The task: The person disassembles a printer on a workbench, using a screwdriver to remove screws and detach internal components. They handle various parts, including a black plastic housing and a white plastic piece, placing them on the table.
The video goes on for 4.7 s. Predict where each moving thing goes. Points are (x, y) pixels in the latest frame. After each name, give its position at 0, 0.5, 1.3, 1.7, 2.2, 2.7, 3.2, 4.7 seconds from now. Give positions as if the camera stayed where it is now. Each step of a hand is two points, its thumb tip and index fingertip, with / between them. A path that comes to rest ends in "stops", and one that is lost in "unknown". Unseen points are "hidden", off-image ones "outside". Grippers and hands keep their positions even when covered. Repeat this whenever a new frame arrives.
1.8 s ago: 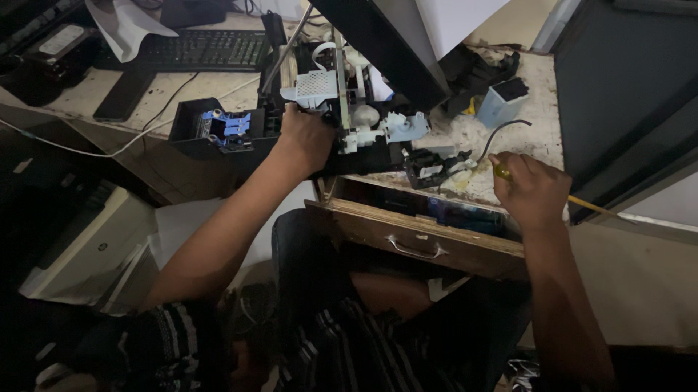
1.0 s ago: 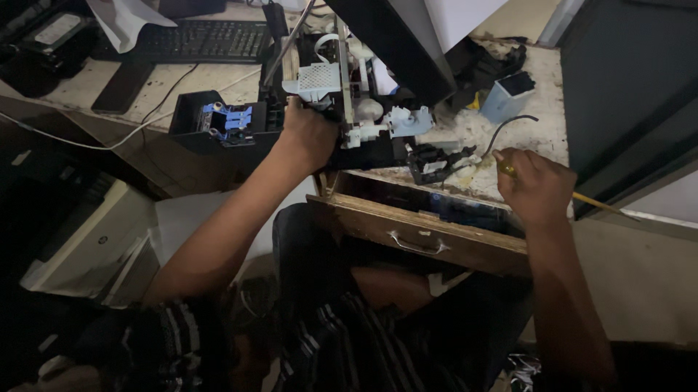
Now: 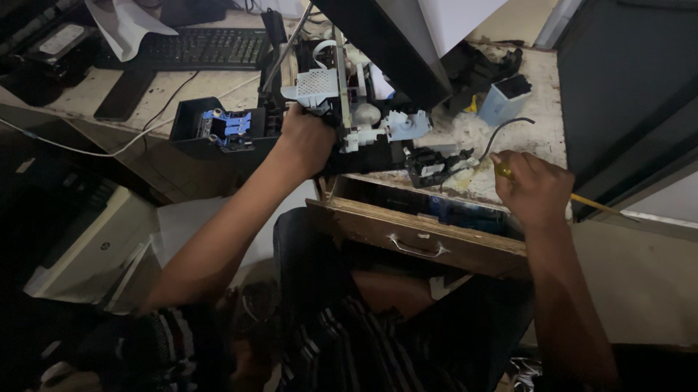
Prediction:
long yellow screwdriver: (573, 197) (574, 196) (574, 196) (576, 198) (577, 197) (575, 196) (548, 184) hidden
left hand: (317, 143)/(317, 149) (311, 136)/(326, 128) (319, 148)/(320, 147) (321, 142)/(325, 145) (325, 139)/(328, 140) (319, 161)/(323, 146) (155, 195)/(165, 188) (338, 203)/(324, 177)
right hand: (495, 155)/(503, 164) (498, 157)/(506, 163) (496, 158)/(504, 161) (497, 160)/(505, 163) (497, 159)/(506, 161) (498, 166)/(504, 162) (486, 165)/(493, 165) (458, 229)/(505, 235)

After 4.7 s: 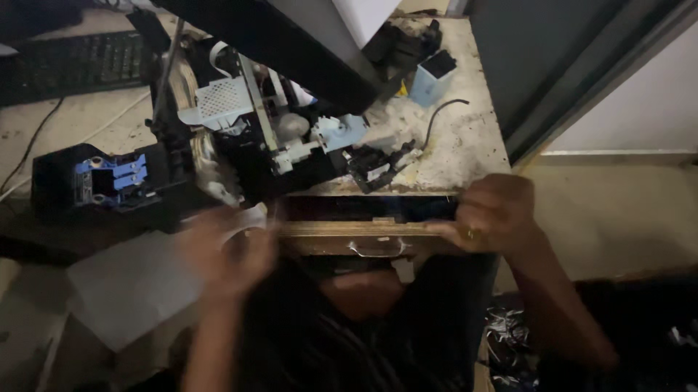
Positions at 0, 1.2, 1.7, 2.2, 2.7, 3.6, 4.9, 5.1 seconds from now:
left hand: (293, 228)/(270, 205) (369, 212)/(378, 192) (378, 209)/(368, 186) (379, 213)/(348, 155) (378, 219)/(360, 154) (375, 214)/(373, 159) (376, 213)/(372, 152) (375, 213)/(372, 151)
right hand: (425, 229)/(473, 225) (452, 196)/(466, 171) (399, 195)/(398, 180) (387, 204)/(397, 181) (376, 208)/(395, 180) (381, 198)/(395, 176) stops

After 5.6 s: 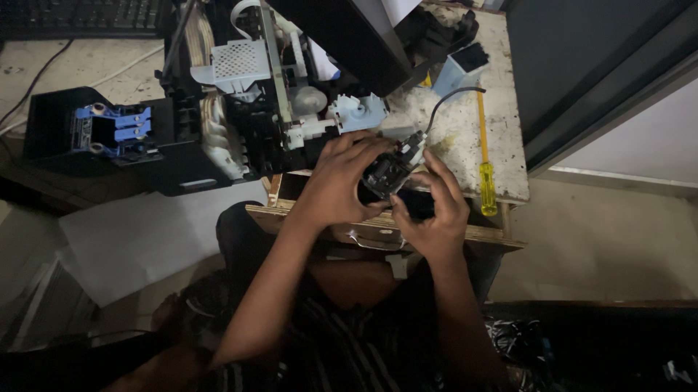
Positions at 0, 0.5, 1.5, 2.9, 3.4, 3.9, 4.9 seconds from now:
black and white printer pump assembly with tube: (393, 170) (392, 168) (394, 168) (409, 178) (409, 163) (411, 142) (416, 139)
left hand: (385, 210)/(392, 144) (387, 209)/(393, 146) (384, 209)/(391, 147) (389, 211)/(397, 145) (383, 180)/(374, 126) (354, 180)/(365, 124) (376, 189)/(388, 134)
right hand: (395, 196)/(412, 175) (388, 194)/(409, 168) (420, 188)/(426, 178) (414, 191)/(459, 156) (429, 167)/(441, 165) (450, 139)/(446, 161) (457, 136)/(444, 165)

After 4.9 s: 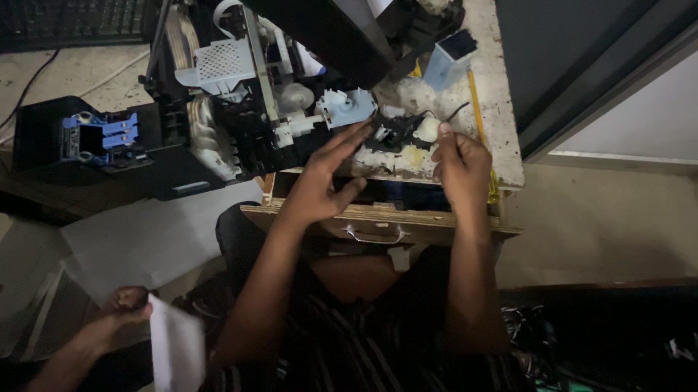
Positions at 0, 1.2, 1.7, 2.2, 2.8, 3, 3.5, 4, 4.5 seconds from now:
long yellow screwdriver: (480, 131) (480, 131) (480, 131) (480, 131) (480, 131) (480, 131) (498, 146) (488, 238) (470, 235)
black and white printer pump assembly with tube: (404, 131) (412, 133) (409, 147) (404, 149) (409, 144) (415, 144) (421, 148) (425, 147) (419, 152)
left hand: (365, 183)/(372, 127) (363, 182)/(376, 146) (408, 178)/(401, 136) (409, 169)/(402, 133) (412, 165)/(406, 130) (413, 166)/(415, 135) (418, 168)/(420, 141) (427, 165)/(425, 135) (426, 165)/(420, 136)
right hand: (443, 125)/(433, 154) (443, 135)/(439, 138) (419, 157)/(431, 144) (414, 162)/(428, 137) (424, 156)/(433, 138) (459, 147)/(462, 137) (502, 197)/(515, 174) (494, 313)/(504, 296) (502, 302)/(502, 284)

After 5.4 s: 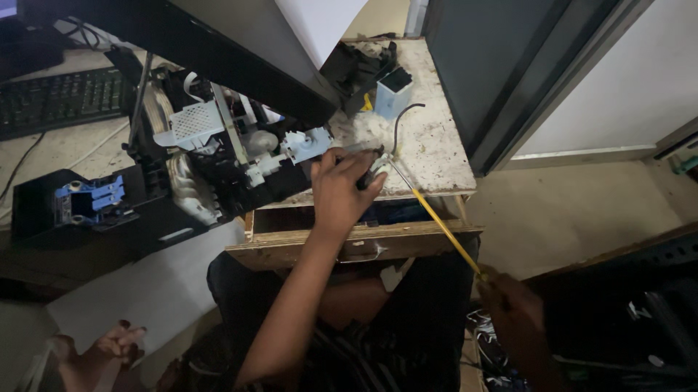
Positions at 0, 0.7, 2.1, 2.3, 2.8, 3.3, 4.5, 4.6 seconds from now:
long yellow screwdriver: (446, 231) (446, 231) (449, 233) (458, 233) (462, 230) (464, 227) (463, 231) (460, 232)
right hand: (483, 286)/(481, 277) (484, 287)/(481, 269) (498, 289)/(491, 280) (516, 278)/(499, 277) (508, 281)/(509, 268) (505, 283)/(505, 265) (492, 282)/(512, 249) (495, 279)/(509, 244)

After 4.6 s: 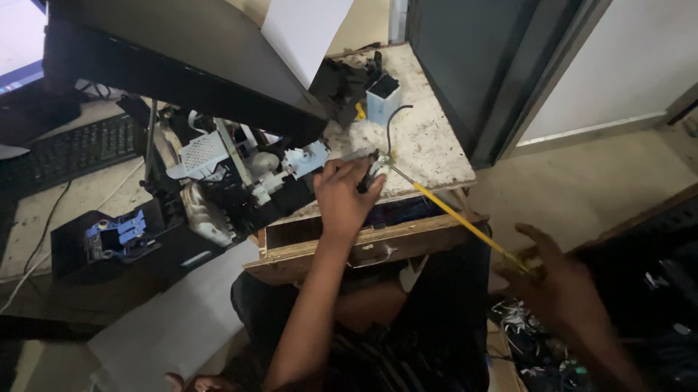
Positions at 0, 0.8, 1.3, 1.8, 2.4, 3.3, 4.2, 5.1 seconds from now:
long yellow screwdriver: (465, 222) (468, 220) (467, 238) (452, 236) (451, 233) (456, 231) (459, 227) (450, 229)
left hand: (382, 181)/(369, 161) (380, 177)/(368, 158) (375, 194)/(372, 157) stops
right hand: (506, 264)/(516, 228) (510, 265)/(516, 248) (525, 275)/(517, 258) (492, 272)/(488, 253) (489, 270)/(487, 252) (499, 280)/(492, 253) (497, 266)/(508, 247) (493, 263)/(507, 236)

